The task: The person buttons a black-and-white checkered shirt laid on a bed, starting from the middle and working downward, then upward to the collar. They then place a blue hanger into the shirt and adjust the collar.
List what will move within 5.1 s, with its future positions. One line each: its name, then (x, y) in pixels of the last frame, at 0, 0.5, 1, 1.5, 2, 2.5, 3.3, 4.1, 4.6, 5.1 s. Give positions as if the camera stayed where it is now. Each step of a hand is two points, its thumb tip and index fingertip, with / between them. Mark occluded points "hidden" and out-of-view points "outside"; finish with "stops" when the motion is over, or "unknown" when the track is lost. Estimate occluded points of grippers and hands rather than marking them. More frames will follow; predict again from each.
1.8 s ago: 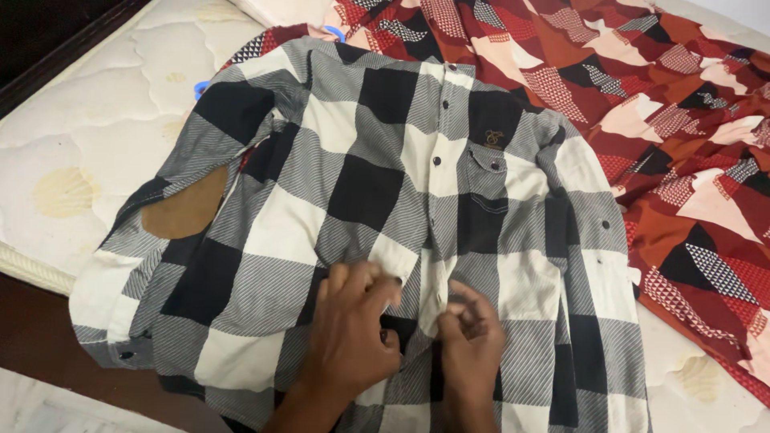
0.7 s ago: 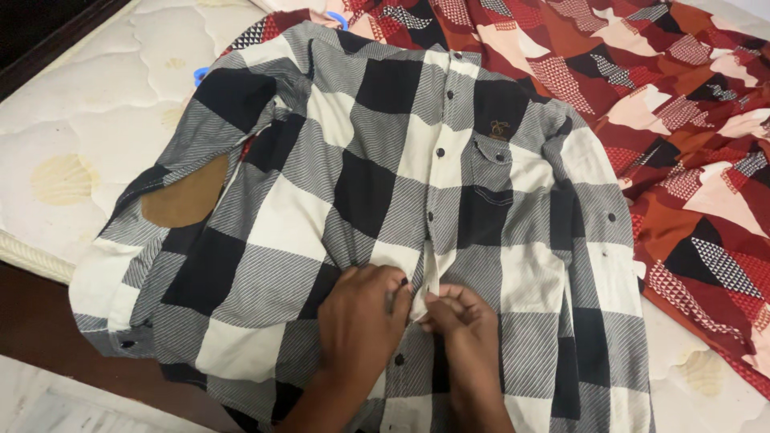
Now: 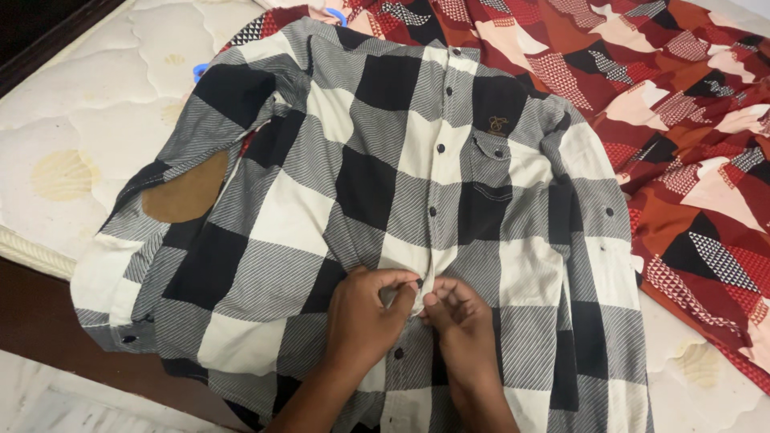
left hand: (414, 286)/(414, 280) (423, 289)/(420, 277) (416, 288)/(415, 277) (414, 286)/(409, 278) (415, 285)/(412, 278) (354, 280)/(361, 281) (417, 353)/(407, 345) (430, 354)/(414, 357) (412, 376)/(412, 370) (416, 351)/(389, 359)
right hand: (424, 295)/(419, 287) (423, 299)/(422, 289) (427, 291)/(421, 290) (426, 290)/(422, 292) (430, 290)/(426, 296) (422, 304)/(422, 305) (427, 352)/(420, 354) (427, 348)/(420, 356) (435, 347)/(433, 349) (447, 349)/(441, 346)

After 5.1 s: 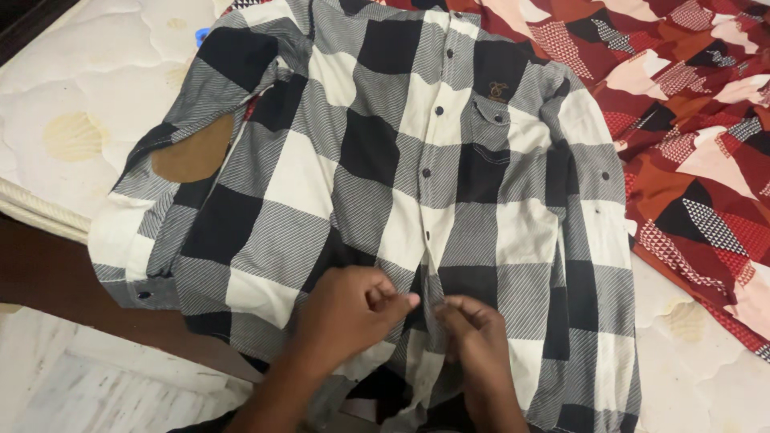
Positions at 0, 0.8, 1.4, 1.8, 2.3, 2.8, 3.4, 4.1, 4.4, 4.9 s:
black-and-white checkered shirt: (377, 201) (381, 203) (380, 203) (379, 204) (379, 203) (377, 204) (392, 201) stops
left hand: (411, 310)/(385, 318) (412, 321)/(409, 317) (412, 319)/(410, 320) (412, 316)/(409, 314) (412, 316)/(404, 322) (420, 312)/(405, 317) (388, 356)/(381, 355) (407, 361)/(402, 356) (414, 362)/(410, 359) (414, 364)/(410, 365)
right hand: (441, 312)/(435, 309) (414, 332)/(421, 331) (416, 326)/(420, 323) (423, 327)/(415, 321) (423, 316)/(415, 319) (428, 312)/(421, 315) (399, 369)/(412, 360) (423, 372)/(426, 361) (426, 366)/(420, 362) (428, 375)/(421, 363)

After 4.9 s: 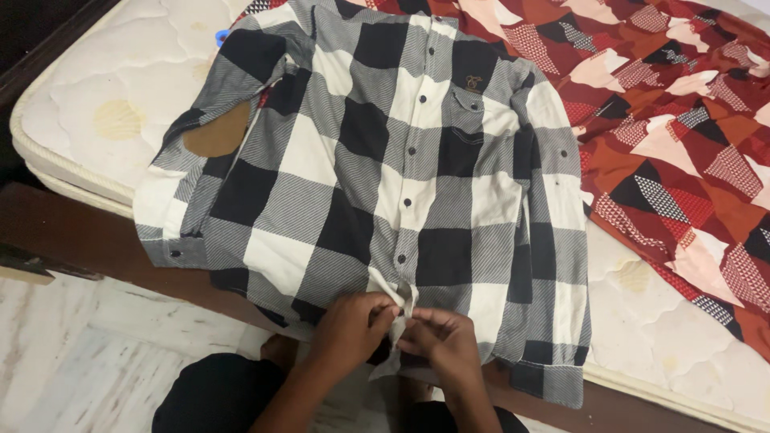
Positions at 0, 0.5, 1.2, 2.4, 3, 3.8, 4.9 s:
black-and-white checkered shirt: (374, 178) (377, 180) (375, 181) (351, 227) (342, 189) (332, 196) (327, 218)
left hand: (397, 311)/(394, 314) (401, 308)/(394, 314) (396, 311)/(393, 313) (213, 295)/(209, 287) (395, 151)/(389, 102) (377, 201)/(371, 188) (374, 195)/(378, 203)
right hand: (410, 326)/(404, 317) (408, 324)/(401, 316) (406, 319)/(400, 319) (561, 264)/(588, 252) (430, 212)/(446, 195) (384, 215)/(414, 190) (393, 217)/(424, 215)

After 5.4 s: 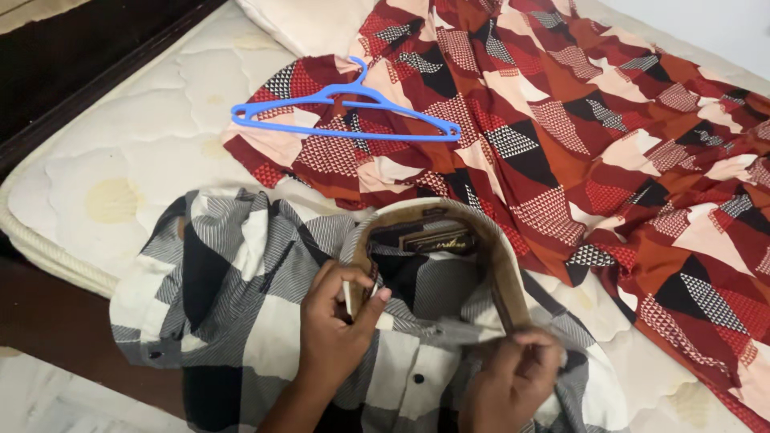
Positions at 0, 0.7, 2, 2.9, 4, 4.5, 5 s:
black-and-white checkered shirt: (361, 331) (335, 265) (348, 333) (364, 341) stops
blue plastic hanger: (346, 109) (346, 109) (317, 270) (298, 265) (349, 330) stops
left hand: (383, 293)/(367, 284) (348, 295)/(353, 254) (382, 315)/(376, 257) (320, 274)/(343, 246) (403, 326)/(384, 289) (408, 327)/(390, 294) (409, 328)/(394, 303)
right hand: (510, 336)/(517, 336) (437, 259)/(446, 246) (399, 342)/(388, 326) (434, 321)/(433, 318) (416, 332)/(434, 326) (420, 330)/(425, 334) (423, 330)/(439, 327)

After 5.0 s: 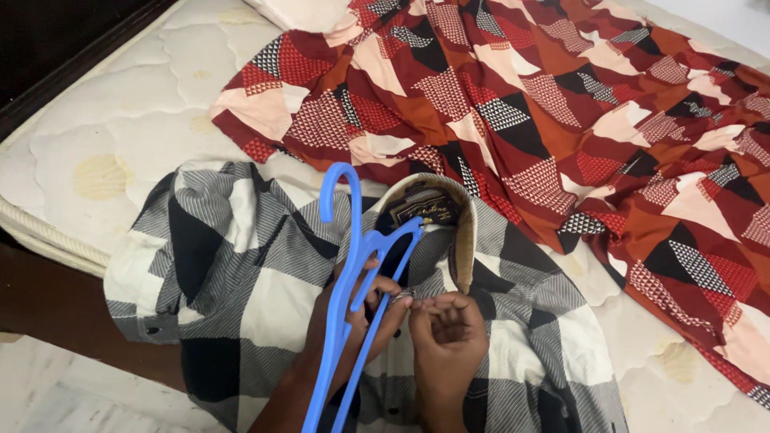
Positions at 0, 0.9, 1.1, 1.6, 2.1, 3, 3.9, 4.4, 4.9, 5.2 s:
blue plastic hanger: (346, 301) (325, 299) (341, 298) (331, 296) (327, 291) (288, 247) (317, 250) (363, 256) (346, 222) (364, 223)
left hand: (404, 302)/(388, 277) (397, 292)/(400, 288) (398, 294)/(392, 282) (400, 294)/(398, 286) (407, 297)/(394, 281) (378, 276)/(346, 221) (371, 288)/(369, 223) (404, 303)/(399, 277) (297, 244)/(230, 229) (279, 237)/(291, 220)
right hand: (418, 306)/(434, 302) (421, 306)/(445, 306) (420, 304)/(456, 306) (414, 305)/(456, 288) (420, 298)/(457, 289) (463, 284)/(471, 280) (527, 307)/(524, 304) (473, 287)/(492, 274) (534, 289)/(530, 285) (524, 290)/(525, 283)

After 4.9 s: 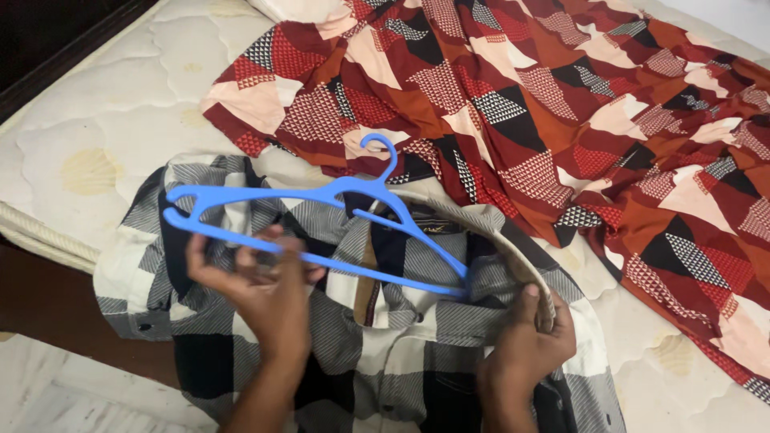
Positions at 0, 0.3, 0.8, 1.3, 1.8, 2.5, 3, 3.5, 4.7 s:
blue plastic hanger: (340, 223) (359, 223) (424, 233) (424, 232) (428, 244) (443, 237) (433, 243) stops
left hand: (290, 245)/(222, 230) (272, 238)/(285, 220) (371, 264)/(374, 253) (375, 294)/(371, 251) (294, 240)/(292, 234) (373, 298)/(357, 215) (332, 258)/(300, 245) (391, 290)/(381, 259) (380, 306)/(356, 307)
right hand: (530, 288)/(526, 284) (521, 289)/(522, 283) (477, 289)/(473, 264) (415, 303)/(417, 260) (427, 305)/(419, 286) (436, 300)/(444, 268) (458, 292)/(467, 284) (438, 297)/(490, 265) (396, 310)/(426, 287)

